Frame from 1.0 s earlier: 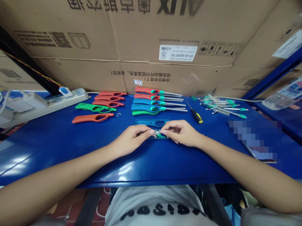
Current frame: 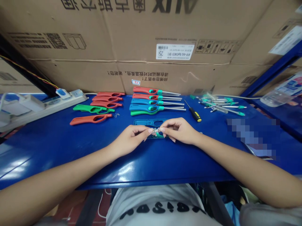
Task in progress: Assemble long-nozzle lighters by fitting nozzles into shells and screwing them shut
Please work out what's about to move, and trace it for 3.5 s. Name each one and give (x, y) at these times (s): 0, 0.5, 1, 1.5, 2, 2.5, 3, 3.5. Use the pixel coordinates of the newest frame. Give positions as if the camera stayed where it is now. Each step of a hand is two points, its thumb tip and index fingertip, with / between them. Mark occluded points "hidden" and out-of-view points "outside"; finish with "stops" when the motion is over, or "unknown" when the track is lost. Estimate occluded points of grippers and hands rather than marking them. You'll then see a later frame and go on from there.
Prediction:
left hand: (155, 130)/(145, 142) (154, 130)/(145, 141) (156, 132)/(145, 143) (156, 133)/(156, 140) (155, 132)/(151, 142) (153, 131)/(154, 134) (150, 136)/(150, 135) (150, 138)/(152, 137)
right hand: (159, 131)/(159, 134) (159, 130)/(160, 132) (159, 131)/(159, 133) (158, 131)/(160, 133) (158, 131)/(161, 135) (159, 129)/(158, 131) (161, 125)/(159, 124) (162, 126)/(158, 126)

